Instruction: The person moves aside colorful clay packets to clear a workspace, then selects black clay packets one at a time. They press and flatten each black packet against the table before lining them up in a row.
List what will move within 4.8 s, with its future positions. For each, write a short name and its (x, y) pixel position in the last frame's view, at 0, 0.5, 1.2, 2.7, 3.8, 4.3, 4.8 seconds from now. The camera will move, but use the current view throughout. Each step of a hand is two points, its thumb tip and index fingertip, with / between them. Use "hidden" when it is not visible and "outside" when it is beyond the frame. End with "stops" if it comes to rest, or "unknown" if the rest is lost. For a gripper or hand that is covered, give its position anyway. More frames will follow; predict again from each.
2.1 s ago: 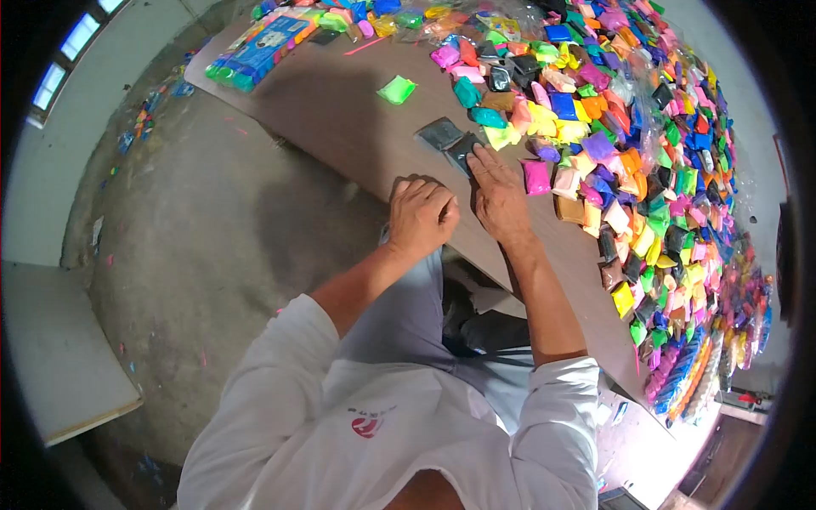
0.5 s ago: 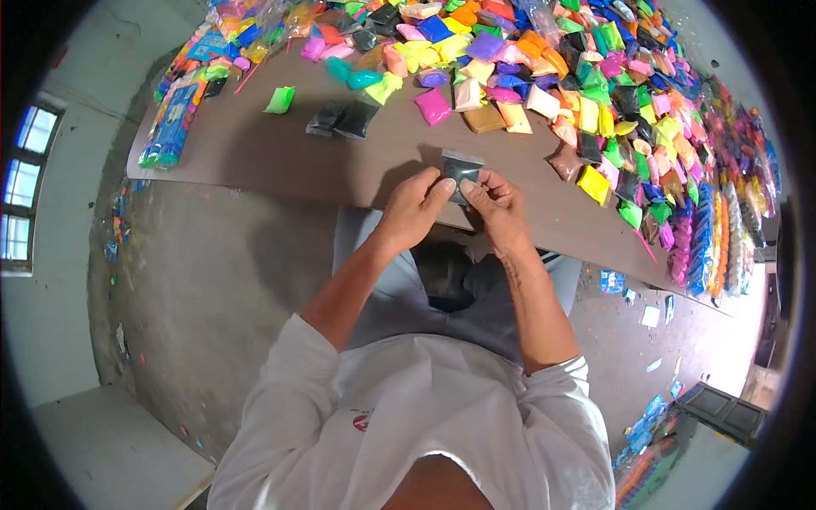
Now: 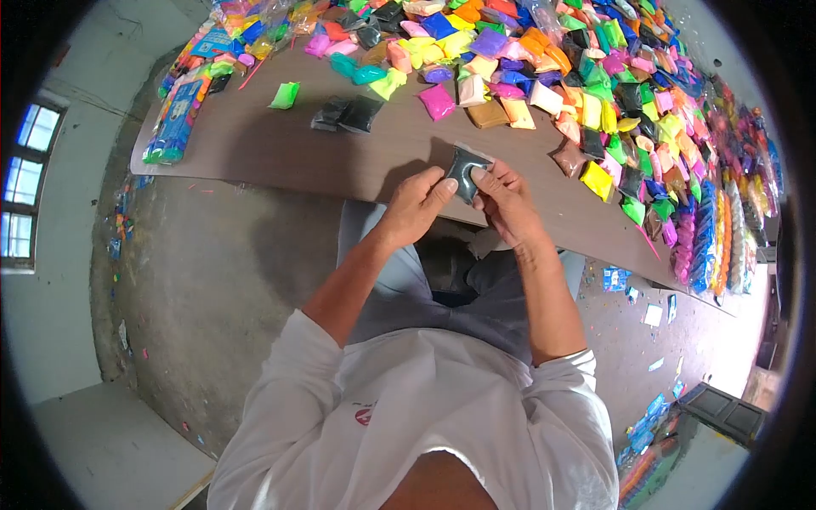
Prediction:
black clay packet: (467, 173) (407, 125) (391, 119) stops
black clay packet: (592, 143) (592, 143) (592, 143) (432, 163) (433, 168) (422, 129) (418, 128)
left hand: (452, 186)/(442, 191) (425, 172)/(427, 193) (388, 161)/(390, 180) (437, 161)/(422, 172) (430, 155)/(422, 171) (425, 162)/(415, 184) (428, 166)/(414, 186)
right hand: (478, 164)/(472, 164) (422, 132)/(419, 116) (401, 146)/(404, 129) (434, 179)/(447, 154) (440, 169)/(449, 162) (429, 131)/(446, 132) (427, 142)/(428, 120)

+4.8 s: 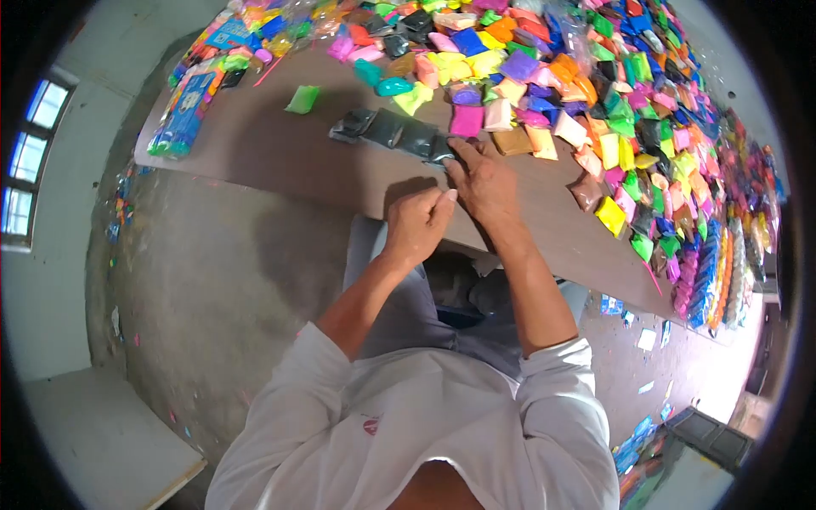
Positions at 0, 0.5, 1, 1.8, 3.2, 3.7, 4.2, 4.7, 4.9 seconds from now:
black clay packet: (643, 217) (643, 217) (644, 218) (464, 191) (492, 167) (477, 164) stops
left hand: (452, 193)/(435, 211) (453, 194)/(438, 213) (450, 189)/(436, 208) (462, 205)/(452, 205) (461, 200)/(442, 219) stops
right hand: (451, 166)/(454, 143) (601, 206)/(613, 200) (643, 211)/(653, 210) (469, 196)/(461, 189) (500, 173)/(509, 161) (482, 175)/(489, 152) (542, 151)/(541, 147) (550, 99)/(566, 104) (550, 101)/(564, 101)

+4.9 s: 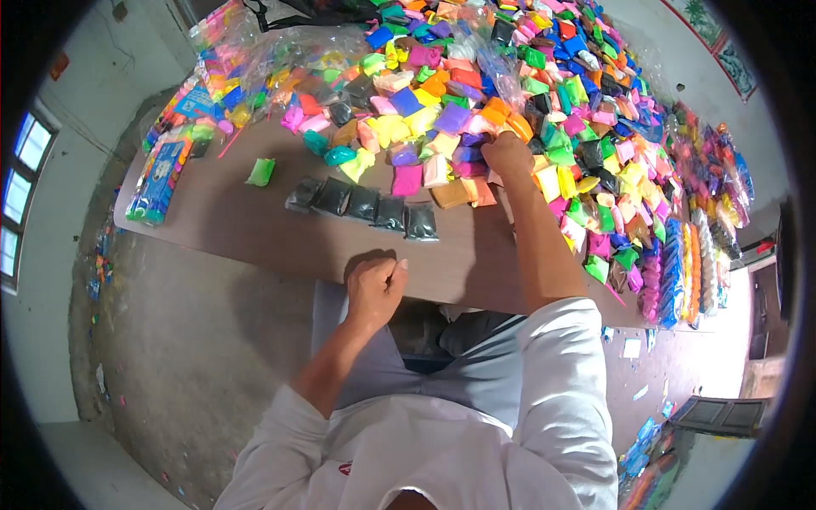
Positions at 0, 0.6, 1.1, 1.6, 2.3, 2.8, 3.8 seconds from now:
black clay packet: hidden (501, 193) (436, 256) (431, 260) (431, 255) (435, 262) (443, 230)
left hand: (404, 263)/(388, 279) (412, 257)/(393, 274) (430, 251)/(418, 267) (432, 254)/(422, 263) (438, 269)/(424, 271) (440, 282)/(425, 278) (430, 279)/(421, 285)
right hand: (487, 146)/(501, 143) (511, 208)/(509, 211) (447, 275)/(446, 272) (442, 286)/(442, 283) (442, 259)/(431, 260) (437, 267)/(433, 266) (449, 224)/(454, 216)

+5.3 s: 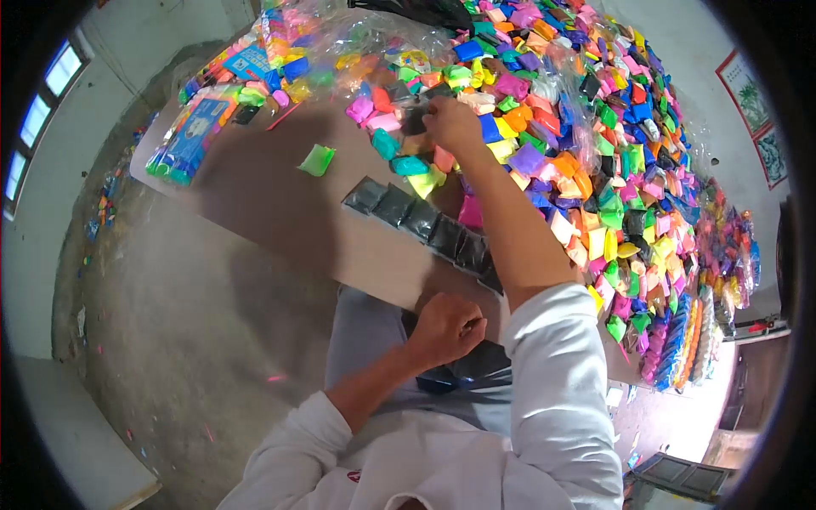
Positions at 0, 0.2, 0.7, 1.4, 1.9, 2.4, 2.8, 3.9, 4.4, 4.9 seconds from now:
black clay packet: (413, 120) (407, 122) (458, 154) (497, 310) (493, 306) (558, 292) (525, 287) stops
black clay packet: hidden hidden hidden hidden hidden hidden (655, 268) (651, 247) (543, 319) (525, 323)
left hand: (483, 327)/(472, 324) (481, 330)/(474, 322) (480, 316)/(471, 315) (494, 322)/(471, 319) (489, 315)/(469, 316) (501, 300)/(495, 306) (494, 296)/(485, 305) (491, 288)/(475, 298) (512, 324)/(499, 312) (502, 323)/(488, 316)
right hand: (421, 118)/(431, 111) (403, 116)/(423, 105) (449, 165)/(470, 128) (506, 312)/(500, 302) (500, 311)/(497, 303) (554, 301)/(561, 293) (524, 309)/(537, 294) (644, 247)/(648, 238) (532, 311)/(529, 299) (514, 312)/(511, 299)

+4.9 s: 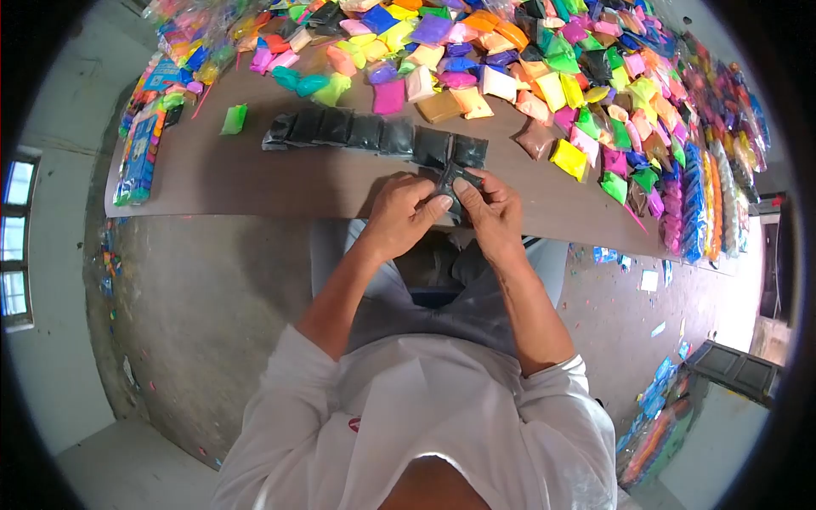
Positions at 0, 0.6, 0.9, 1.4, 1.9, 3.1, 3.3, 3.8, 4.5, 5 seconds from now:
black clay packet: (455, 187) (445, 184) (448, 196) (453, 191) (458, 196) (450, 200) (451, 199) (458, 203) (464, 203) (468, 201)
right hand: (457, 184)/(454, 172) (450, 199)/(449, 191) (467, 184)/(463, 178) (499, 182)/(490, 196) (469, 214)/(474, 203) (466, 205)/(465, 193) (463, 202)/(463, 191) (483, 206)/(479, 190) (462, 206)/(466, 190) (459, 210)/(464, 186)

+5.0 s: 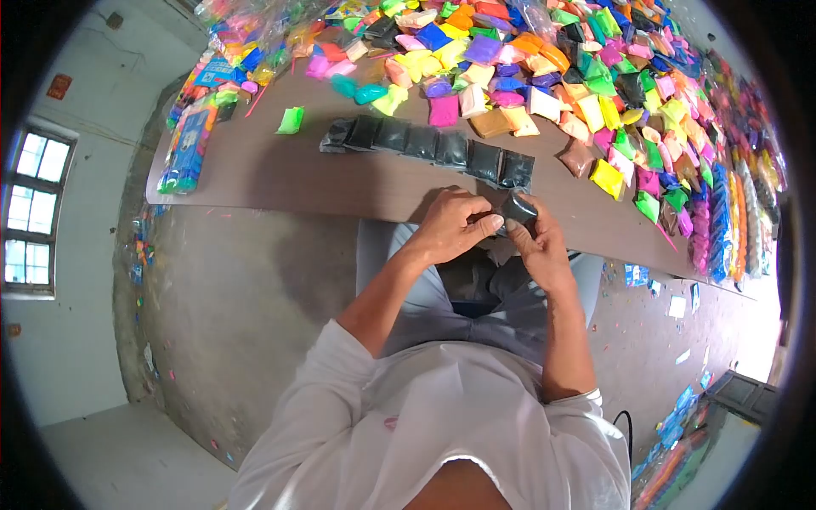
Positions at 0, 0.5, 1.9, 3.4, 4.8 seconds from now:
black clay packet: (518, 212) (541, 197) (544, 177) stops
black clay packet: (630, 89) (630, 89) (630, 89) (497, 199) (496, 191)
left hand: (501, 220)/(480, 220) (498, 213)/(475, 222) (492, 214)/(478, 219) (494, 215)/(483, 208) (491, 205)/(473, 212)
right hand: (508, 220)/(513, 198) (542, 212)/(555, 193) (601, 140)/(606, 134) (495, 197)/(492, 204) (507, 204)/(496, 204)

